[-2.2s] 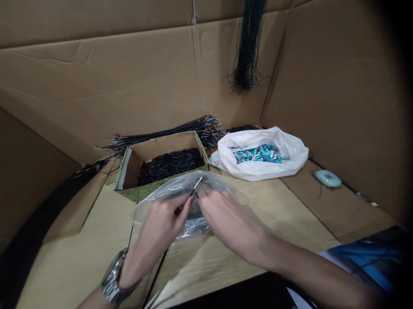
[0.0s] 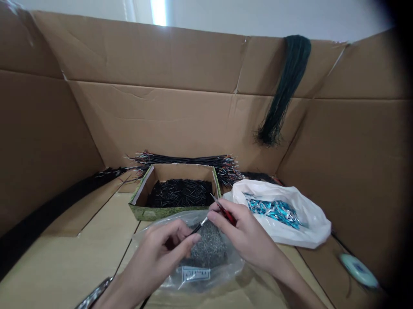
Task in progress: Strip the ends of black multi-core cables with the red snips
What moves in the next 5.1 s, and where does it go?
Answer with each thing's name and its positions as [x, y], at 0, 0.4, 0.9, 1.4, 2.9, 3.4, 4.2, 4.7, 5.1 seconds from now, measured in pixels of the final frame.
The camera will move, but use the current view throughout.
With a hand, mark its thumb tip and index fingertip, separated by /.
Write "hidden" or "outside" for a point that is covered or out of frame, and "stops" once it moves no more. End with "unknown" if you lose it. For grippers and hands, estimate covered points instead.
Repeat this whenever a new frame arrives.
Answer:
red snips: [224, 211] [220, 213] [220, 211] [222, 215] [220, 224] [221, 221] [218, 214] [219, 218] [276, 192]
black multi-core cable: [195, 230] [191, 226] [194, 224] [191, 225] [186, 223] [187, 231] [194, 225] [203, 244] [195, 229]
left hand: [198, 235]/[185, 253] [196, 229]/[181, 241] [193, 222]/[183, 238] [187, 228]/[180, 239] [185, 227]/[184, 231] [186, 239]/[190, 235] [194, 220]/[194, 239] [201, 244]/[210, 270] [198, 233]/[203, 249]
right hand: [209, 213]/[213, 225] [201, 215]/[204, 223] [198, 218]/[209, 227] [198, 222]/[210, 229] [207, 230]/[208, 242] [208, 220]/[208, 234] [201, 217]/[203, 224] [202, 220]/[198, 224] [267, 193]/[267, 197]

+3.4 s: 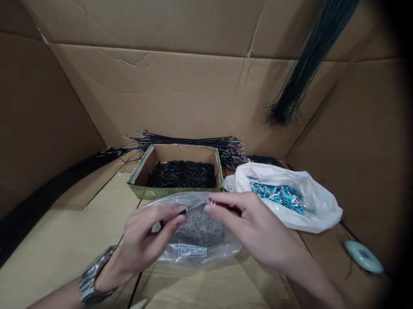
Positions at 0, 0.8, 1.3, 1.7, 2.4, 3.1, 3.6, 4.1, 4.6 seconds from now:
red snips: [218, 204] [216, 197] [216, 201] [283, 176] hidden [292, 230] [235, 239] [256, 204] [236, 182]
black multi-core cable: [181, 213] [188, 208] [197, 228] [190, 211] [229, 297] [211, 218] [199, 198] [186, 201] [186, 194]
left hand: [180, 221]/[184, 217] [188, 202]/[189, 221] [195, 228]/[204, 252] [192, 215]/[198, 231] [226, 283]/outside [213, 228]/[214, 252] [199, 196]/[200, 232] [190, 193]/[177, 232] [194, 200]/[199, 198]
right hand: [203, 204]/[203, 217] [196, 200]/[198, 207] [197, 203]/[192, 207] [272, 177]/[272, 181] unknown

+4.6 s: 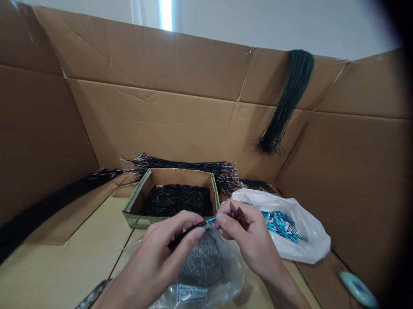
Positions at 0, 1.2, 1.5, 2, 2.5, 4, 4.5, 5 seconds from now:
red snips: [239, 216] [235, 211] [233, 213] [241, 226] [234, 231] [233, 206] [250, 269] [243, 247]
black multi-core cable: [192, 228] [203, 221] [201, 219] [191, 217] [192, 224] [193, 217] [203, 252] [199, 236]
left hand: [201, 235]/[204, 232] [197, 230]/[209, 219] [199, 223]/[203, 240] [193, 216]/[190, 236] [197, 224]/[194, 240] [194, 215]/[192, 235] [203, 243]/[197, 285] [200, 238]/[203, 257]
right hand: [216, 215]/[221, 234] [214, 206]/[220, 224] [214, 209]/[218, 222] [220, 224]/[214, 206] [224, 236]/[217, 222] [220, 214]/[217, 205] [217, 264]/[210, 256] [209, 236]/[218, 246]

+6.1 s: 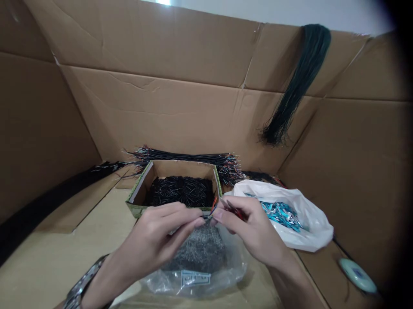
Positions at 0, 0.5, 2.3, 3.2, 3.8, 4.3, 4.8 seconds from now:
red snips: [235, 211] [265, 178] hidden [242, 203] [215, 209] [231, 208] [233, 203]
black multi-core cable: [204, 218] [125, 156] hidden hidden hidden hidden hidden
black multi-core cable: hidden hidden hidden [200, 229] [184, 224] [199, 221] [203, 238]
left hand: [198, 223]/[207, 220] [133, 165]/[141, 173] [141, 226]/[168, 207] [199, 229]/[200, 254] [188, 208]/[180, 217] [199, 217]/[193, 229] [195, 235]/[190, 244]
right hand: [212, 212]/[216, 228] [248, 177]/[250, 188] unknown

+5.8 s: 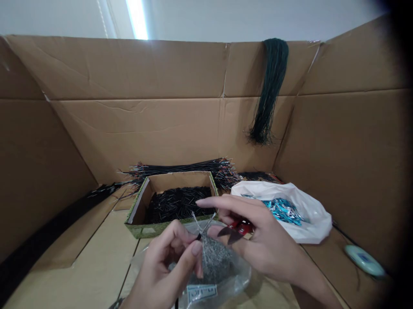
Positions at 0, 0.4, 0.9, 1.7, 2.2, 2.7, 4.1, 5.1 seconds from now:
red snips: [239, 229] [239, 251] [241, 255] [224, 248] [226, 256] [213, 255] [221, 254] [217, 254]
black multi-core cable: [198, 238] [200, 237] [189, 227] [198, 244] [199, 245] [190, 233] [204, 258] [204, 253]
left hand: [199, 239]/[191, 258] [201, 237]/[194, 256] [191, 225]/[184, 239] [203, 250]/[198, 252] [202, 250]/[195, 257] [193, 237]/[181, 251] [209, 264]/[201, 290] [206, 258]/[199, 282]
right hand: [210, 230]/[197, 207] [220, 232]/[206, 239] [201, 244]/[200, 229] [218, 240]/[210, 240] [222, 239]/[215, 242] [204, 234]/[194, 226] [216, 262]/[216, 264] [215, 258]/[217, 260]

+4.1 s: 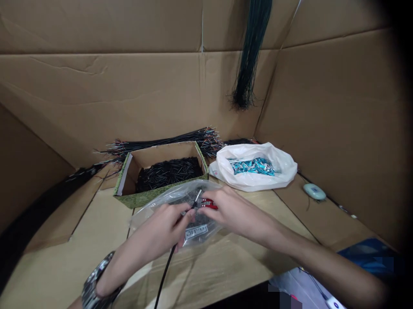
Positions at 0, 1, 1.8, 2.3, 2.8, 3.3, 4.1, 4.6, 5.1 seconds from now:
red snips: [206, 203] [205, 205] [206, 201] [205, 203] [205, 205] [215, 198] [214, 196] [213, 194] [207, 196]
black multi-core cable: [192, 209] [193, 206] [191, 202] [193, 205] [185, 193] [192, 195] [192, 192] [191, 190] [189, 189]
left hand: [196, 211]/[191, 230] [195, 209]/[190, 227] [191, 205]/[186, 220] [193, 206]/[184, 223] [187, 195]/[185, 209] [191, 197]/[186, 218] [192, 196]/[188, 213] [191, 194]/[189, 210] [190, 193]/[188, 210]
right hand: [203, 210]/[203, 212] [203, 208]/[204, 210] [201, 207]/[203, 209] [202, 206]/[204, 212] [204, 209]/[207, 210] [206, 200]/[209, 204] [212, 207]/[210, 214] [206, 197]/[210, 202] [208, 204]/[206, 209]

